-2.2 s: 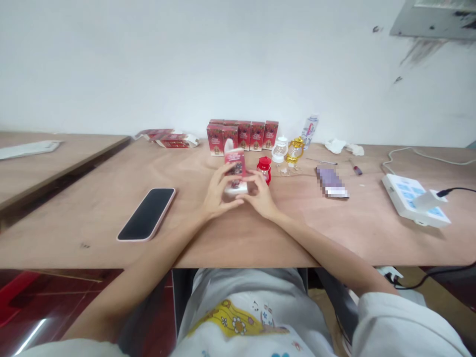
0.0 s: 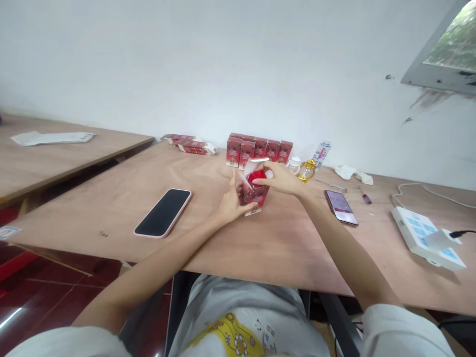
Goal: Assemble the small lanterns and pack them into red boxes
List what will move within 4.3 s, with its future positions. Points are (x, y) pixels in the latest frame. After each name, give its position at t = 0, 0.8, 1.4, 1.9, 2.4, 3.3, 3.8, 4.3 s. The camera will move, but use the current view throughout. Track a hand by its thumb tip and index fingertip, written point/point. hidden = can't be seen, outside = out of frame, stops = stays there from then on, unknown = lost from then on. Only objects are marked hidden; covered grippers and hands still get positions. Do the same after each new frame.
red cardboard lantern box: (253, 195) (257, 202) (256, 199) (262, 159) stops
small white lantern: (294, 166) (294, 166) (294, 166) (294, 166) (291, 169) (245, 190) stops
left hand: (257, 204)/(239, 172) (257, 210)/(254, 182) (255, 210)/(249, 178) (252, 211)/(247, 194) (252, 210)/(247, 194) (257, 196)/(253, 188) (253, 195)/(247, 187) (252, 195)/(246, 185)
right hand: (254, 182)/(256, 177) (258, 185)/(255, 161) (259, 199)/(250, 181) (265, 158)/(261, 147) (287, 161)/(283, 158) (261, 190)/(257, 194) (290, 182)/(287, 180) (284, 185)/(285, 181)

